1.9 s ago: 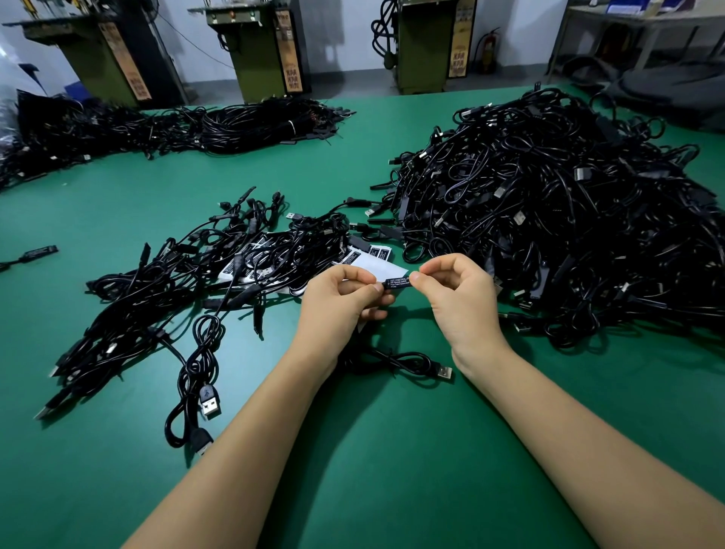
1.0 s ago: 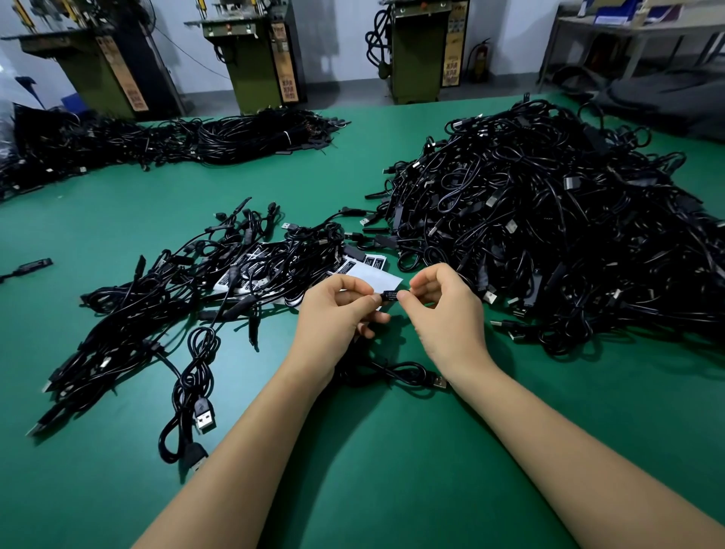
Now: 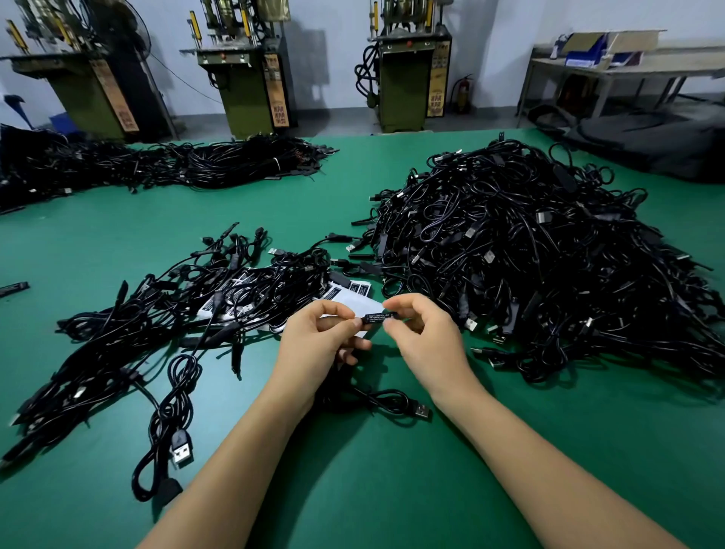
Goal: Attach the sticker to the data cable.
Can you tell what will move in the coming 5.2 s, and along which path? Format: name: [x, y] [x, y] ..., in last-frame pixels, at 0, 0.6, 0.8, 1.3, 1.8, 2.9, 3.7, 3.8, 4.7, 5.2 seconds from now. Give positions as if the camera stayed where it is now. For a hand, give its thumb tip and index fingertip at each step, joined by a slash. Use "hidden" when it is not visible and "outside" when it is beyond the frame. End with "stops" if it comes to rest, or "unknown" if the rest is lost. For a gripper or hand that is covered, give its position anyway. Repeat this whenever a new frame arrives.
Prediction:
black bundled USB data cable: [368, 397] [371, 399] [387, 410] [383, 409] [385, 407] [386, 408] [394, 410] [394, 410] [376, 402] [378, 405]
left hand: [358, 322]/[350, 318] [359, 324]/[355, 320] [370, 335]/[371, 321] [372, 328]/[373, 325] [372, 330]/[373, 327] [370, 333]/[360, 329] [374, 331]/[365, 325] [374, 332]/[365, 324] [370, 320]/[381, 317] [371, 321]/[378, 318]
right hand: [384, 318]/[381, 307] [384, 312]/[393, 305] [390, 310]/[395, 305] [386, 317]/[382, 305] [389, 313]/[388, 314] [388, 305]/[388, 310] stops

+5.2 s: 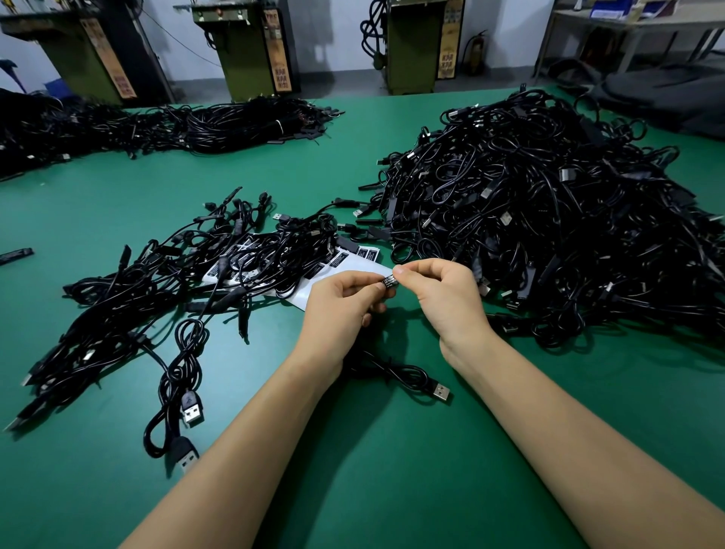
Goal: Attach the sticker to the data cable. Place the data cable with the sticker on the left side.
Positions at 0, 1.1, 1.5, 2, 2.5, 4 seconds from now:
black bundled USB data cable: [387, 369] [389, 368] [390, 367] [392, 367] [391, 368] [346, 352]
small black printed sticker: [390, 281] [388, 280] [387, 281] [388, 282] [387, 284] [339, 261]
left hand: [380, 286]/[387, 283] [382, 282]/[389, 286] [383, 284]/[388, 287] [383, 285]/[387, 286] [382, 285]/[391, 289] [328, 269]/[340, 271]
right hand: [395, 266]/[396, 272] [391, 269]/[393, 273] [389, 269]/[392, 273] [393, 269]/[394, 274] [394, 271]/[396, 277] [445, 255]/[428, 256]

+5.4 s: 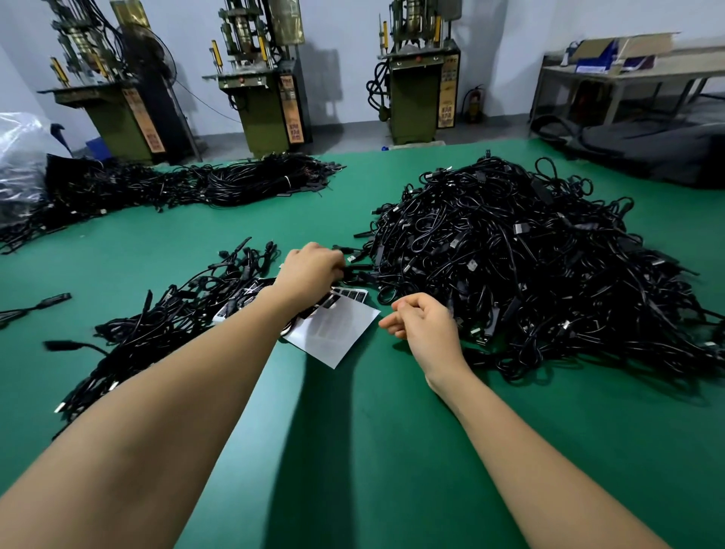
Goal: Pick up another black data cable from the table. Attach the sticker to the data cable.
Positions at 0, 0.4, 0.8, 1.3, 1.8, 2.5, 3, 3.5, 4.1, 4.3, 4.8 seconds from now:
black bundled USB data cable: [338, 269] [318, 229] [228, 238] [333, 309] [254, 395] [256, 384] stops
white sheet of black stickers: [324, 320] [319, 324] [318, 325] [338, 326] [334, 323] [330, 321] [334, 324] [335, 325] [336, 326] stops
left hand: [341, 266]/[341, 264] [301, 161]/[305, 161] [281, 127]/[293, 140] [328, 314]/[339, 323] [312, 337]/[319, 339] [321, 333]/[324, 337] stops
right hand: [399, 305]/[390, 309] [351, 342]/[350, 320] [356, 340]/[352, 322] [361, 334]/[357, 328] [366, 331]/[363, 331] [350, 290]/[345, 292] [359, 294]/[352, 295] [354, 293]/[348, 294] [357, 293]/[352, 296] [358, 295]/[353, 295] [350, 291]/[347, 288]

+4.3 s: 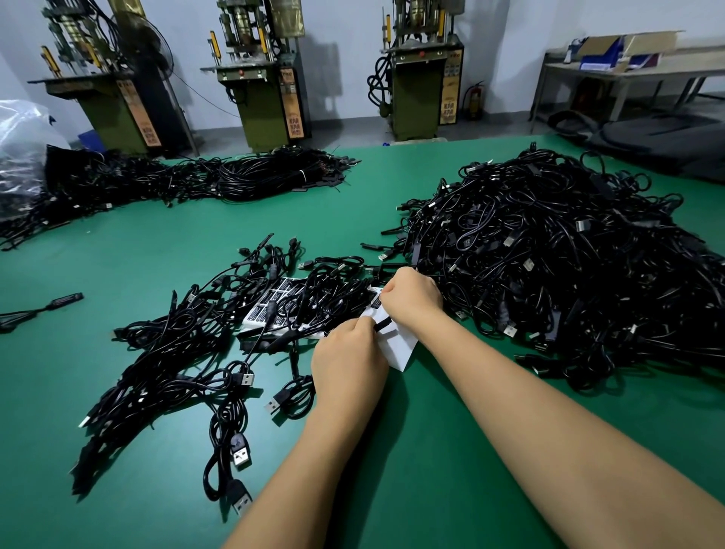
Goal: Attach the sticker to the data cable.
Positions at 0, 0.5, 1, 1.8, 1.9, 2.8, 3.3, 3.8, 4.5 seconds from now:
black bundled USB data cable: [297, 394] [298, 394] [297, 393] [312, 381] stops
small black printed sticker: hidden [379, 299] [386, 282] [437, 318] [426, 318] [413, 336] stops
white sheet of black stickers: [382, 329] [383, 333] [387, 326] [410, 323] stops
left hand: [362, 337]/[366, 339] [363, 338]/[365, 339] [363, 337]/[366, 334] [397, 338]/[411, 338] [396, 339]/[405, 341] [400, 357]/[384, 340] [396, 361]/[378, 342] [400, 348]/[379, 338] [400, 346]/[380, 338]
right hand: [397, 296]/[396, 297] [388, 292]/[383, 288] [398, 282]/[391, 275] [448, 310]/[461, 302] [438, 311]/[451, 304] [423, 324]/[432, 315] [422, 326]/[429, 317] stops

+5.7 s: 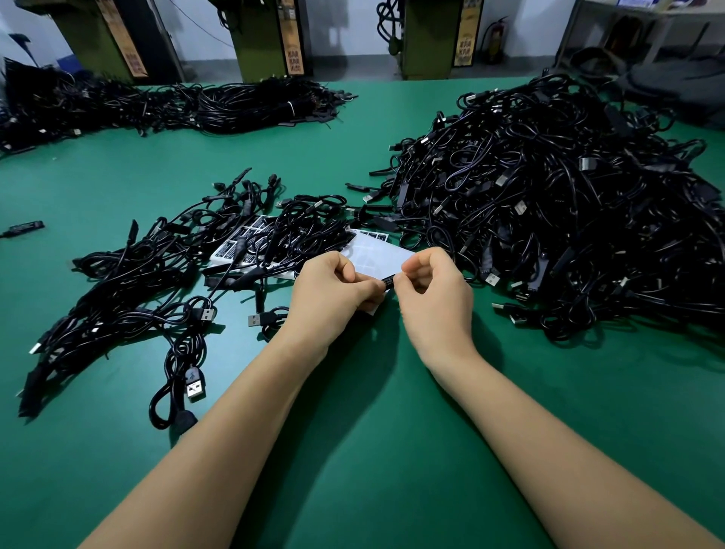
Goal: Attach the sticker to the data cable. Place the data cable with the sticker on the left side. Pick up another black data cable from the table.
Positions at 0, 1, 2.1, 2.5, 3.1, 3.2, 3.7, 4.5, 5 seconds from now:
black bundled USB data cable: [274, 320] [273, 319] [271, 319] [59, 276] [79, 312] [79, 312] [79, 312] hidden hidden
small black printed sticker: [389, 282] [386, 279] [392, 279] [220, 195] hidden hidden hidden hidden hidden
black bundled USB data cable: hidden hidden hidden hidden hidden [291, 247] [295, 246] [343, 289] [339, 279]
black bundled USB data cable: hidden hidden hidden hidden hidden [324, 236] [325, 235] [364, 277] [371, 254]
left hand: [377, 291]/[349, 281] [376, 283]/[347, 279] [378, 286]/[383, 276] [189, 196]/[199, 190] [178, 238]/[166, 231] [221, 226]/[216, 220] [279, 274]/[285, 265] [367, 272]/[372, 253] [389, 272]/[386, 277]
right hand: [401, 275]/[404, 269] [391, 270]/[394, 270] [405, 275]/[393, 272] [428, 256]/[417, 250] [429, 255]/[418, 250] [430, 253]/[418, 250] [432, 254]/[418, 250] [378, 284]/[373, 236] [390, 285]/[376, 248]

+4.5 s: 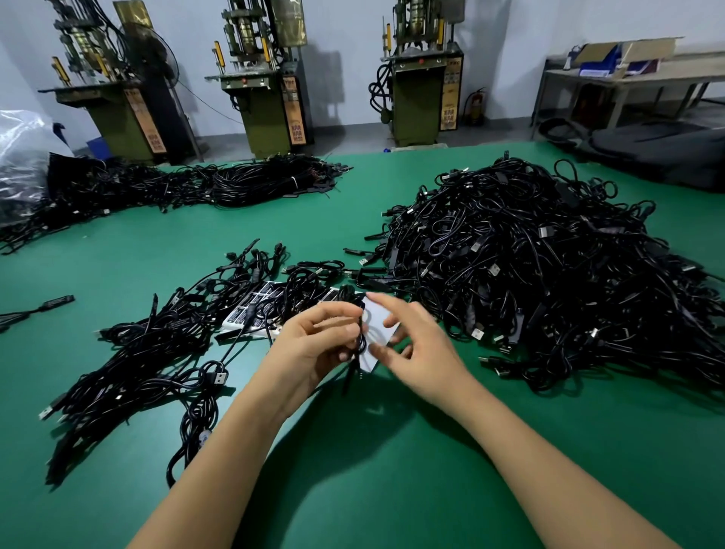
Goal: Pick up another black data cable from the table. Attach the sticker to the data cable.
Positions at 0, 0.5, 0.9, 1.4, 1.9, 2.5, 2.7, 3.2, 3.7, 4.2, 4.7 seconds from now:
black bundled USB data cable: [340, 351] [337, 341] [292, 378] [286, 394] [258, 401] stops
black bundled USB data cable: [358, 340] [364, 319] [385, 333] [372, 333] [344, 331] [364, 311] [392, 311] [409, 325] stops
left hand: [361, 336]/[364, 319] [380, 334]/[379, 338] [381, 348]/[365, 352] [378, 342]/[362, 338] [313, 304]/[321, 317] [300, 308]/[306, 320] [301, 307]/[307, 319] stops
right hand: [373, 344]/[365, 301] [383, 345]/[369, 313] [389, 311]/[388, 312] [408, 301]/[394, 314] [392, 314]/[379, 318] [344, 337]/[357, 335] [373, 323]/[384, 327] [351, 306]/[346, 306] [353, 302]/[351, 303] [352, 302]/[351, 312] [348, 305]/[341, 311]

